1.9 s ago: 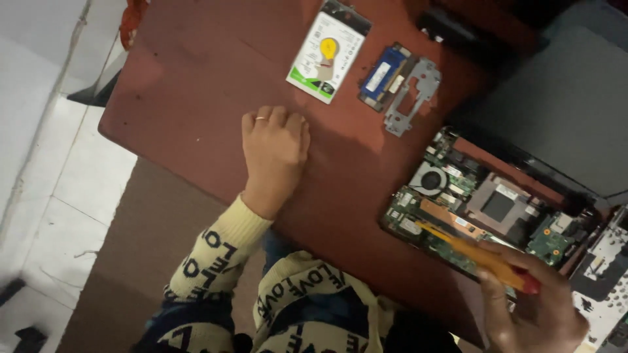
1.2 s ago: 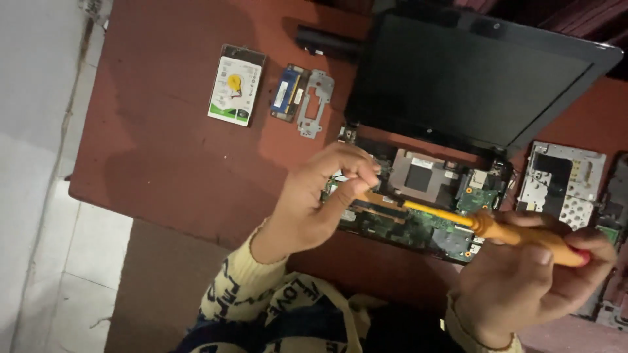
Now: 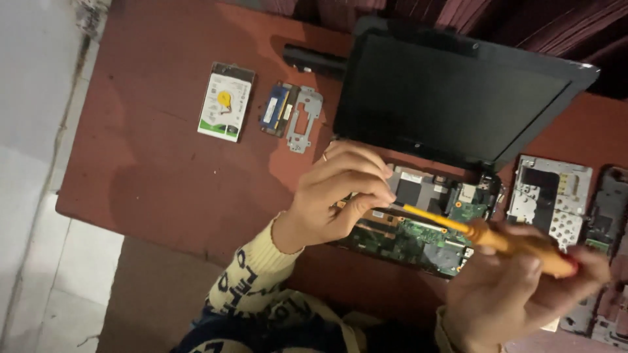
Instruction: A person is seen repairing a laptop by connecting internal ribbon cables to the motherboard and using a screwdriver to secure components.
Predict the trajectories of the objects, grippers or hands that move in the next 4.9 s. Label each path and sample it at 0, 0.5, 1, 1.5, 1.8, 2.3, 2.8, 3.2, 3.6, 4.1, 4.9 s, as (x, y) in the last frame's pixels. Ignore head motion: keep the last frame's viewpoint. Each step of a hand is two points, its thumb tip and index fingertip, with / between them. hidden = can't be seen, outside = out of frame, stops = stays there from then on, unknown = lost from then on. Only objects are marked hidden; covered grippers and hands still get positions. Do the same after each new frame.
yellow screwdriver with red cap: (489, 236) (509, 257) (451, 253) (437, 254) (443, 252) (450, 256) (442, 253) (441, 251) (441, 248) (437, 272) (528, 238)
left hand: (383, 200)/(388, 201) (391, 220)/(401, 183) (394, 226)/(402, 206) (399, 248)/(429, 208) (440, 265)/(446, 252) (438, 274)/(448, 247) (429, 286)/(465, 238) (427, 261)/(456, 245) (413, 272)/(449, 236) (275, 229)/(266, 203) (211, 181)/(207, 177)
right hand: (530, 245)/(580, 250) (545, 266)/(568, 253) (456, 253)/(470, 250) (450, 280)/(463, 258) (431, 255)/(484, 258) (435, 241)/(492, 282) (449, 261)/(474, 258) (448, 279)/(456, 230) (445, 258)/(451, 246) (428, 308)/(440, 286) (544, 250)/(527, 248)

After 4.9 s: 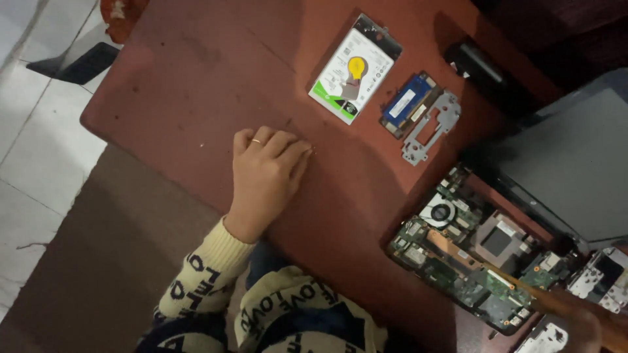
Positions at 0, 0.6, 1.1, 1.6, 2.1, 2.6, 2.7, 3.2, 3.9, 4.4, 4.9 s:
yellow screwdriver with red cap: (540, 294) (562, 296) outside outside outside (562, 302) (546, 289) (502, 271) (565, 295) (546, 288) (539, 297)
left hand: (308, 152)/(306, 145) (472, 234)/(483, 233) (550, 306)/(567, 304) (565, 314)/(578, 307) (560, 314)/(578, 293) (449, 247)/(472, 204) (446, 246)/(470, 201) (451, 255)/(483, 204) (527, 301)/(547, 284) (513, 321)/(567, 287) (518, 291)/(522, 284)
right hand: (551, 311)/(535, 301) (606, 313)/(620, 311) outside outside outside (582, 299)/outside (552, 277)/(605, 300) (502, 272)/(524, 274) (532, 297)/(604, 311) (563, 310)/(579, 307) (551, 333)/(594, 284)

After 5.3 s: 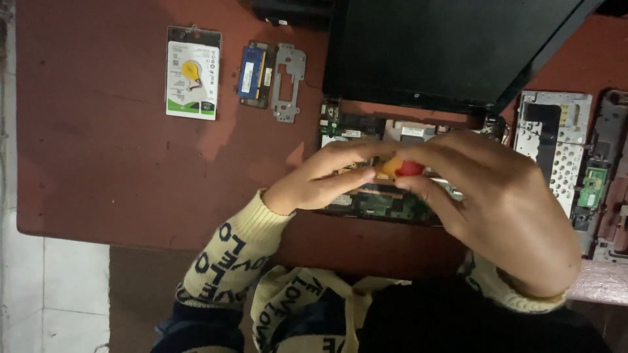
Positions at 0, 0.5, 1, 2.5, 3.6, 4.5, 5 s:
yellow screwdriver with red cap: (391, 168) (393, 166) (389, 166) (385, 163) (390, 164) (384, 176) (381, 183)
left hand: (373, 174)/(398, 147) (388, 195)/(394, 161) (377, 183)/(390, 165) (375, 190)/(389, 165) (381, 217)/(404, 163) (377, 190)/(400, 184) (366, 199)/(402, 181)
right hand: (410, 187)/(407, 155) (391, 162)/(425, 167) (363, 194)/(414, 166) (383, 194)/(384, 178) (388, 170)/(413, 153) (399, 200)/(388, 183) (382, 198)/(392, 181)

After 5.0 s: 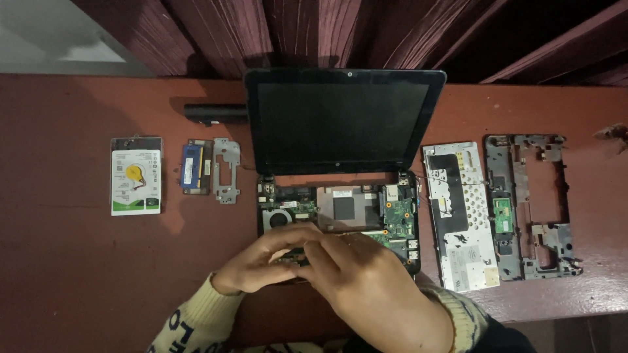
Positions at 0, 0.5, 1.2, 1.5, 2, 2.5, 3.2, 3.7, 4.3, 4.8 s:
yellow screwdriver with red cap: (302, 255) (303, 257) (305, 261) (305, 262) (301, 251) (294, 248) (353, 228) (365, 226) (363, 227) (361, 229)
left hand: (297, 270)/(327, 248) (308, 267)/(317, 245) (306, 258)/(310, 257) (307, 257)/(317, 255) (258, 242)/(280, 207) (122, 281)/(99, 268) (131, 260)/(132, 254) (172, 243)/(171, 236) (280, 214)/(284, 211) (279, 215)/(282, 213)
right hand: (306, 268)/(311, 252) (292, 266)/(308, 244) (310, 262)/(306, 239) (311, 260)/(311, 242) (284, 237)/(324, 251) (293, 254)/(295, 242) (357, 215)/(367, 221) (386, 211)/(394, 219) (388, 221)/(396, 222) (386, 223)/(398, 224)

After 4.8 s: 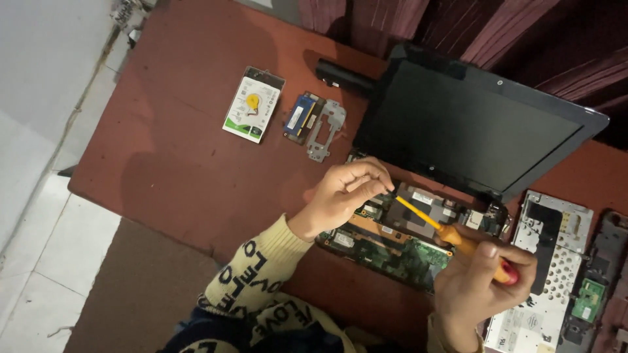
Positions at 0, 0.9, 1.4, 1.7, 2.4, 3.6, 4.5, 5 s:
yellow screwdriver with red cap: (454, 236) (450, 234) (445, 229) stops
right hand: (487, 242)/(501, 248) (476, 241)/(491, 248) (474, 234)/(490, 241) (478, 229)/(490, 232) (477, 227)/(483, 228) stops

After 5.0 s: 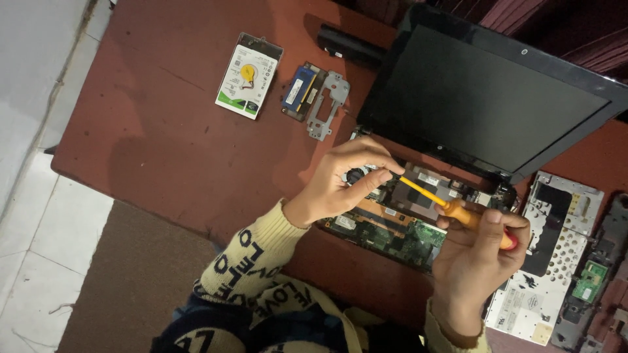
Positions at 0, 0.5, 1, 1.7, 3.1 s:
yellow screwdriver with red cap: (457, 211) (458, 211) (456, 214) (519, 241) (385, 233)
left hand: (390, 178)/(399, 171) (399, 193)/(409, 174) (400, 197)/(410, 174) (360, 193)/(374, 164) (356, 202)/(383, 184)
right hand: (497, 213)/(499, 217) (498, 214)/(501, 218) (497, 216)/(502, 220) (594, 249)/(599, 234) (394, 247)/(390, 219)

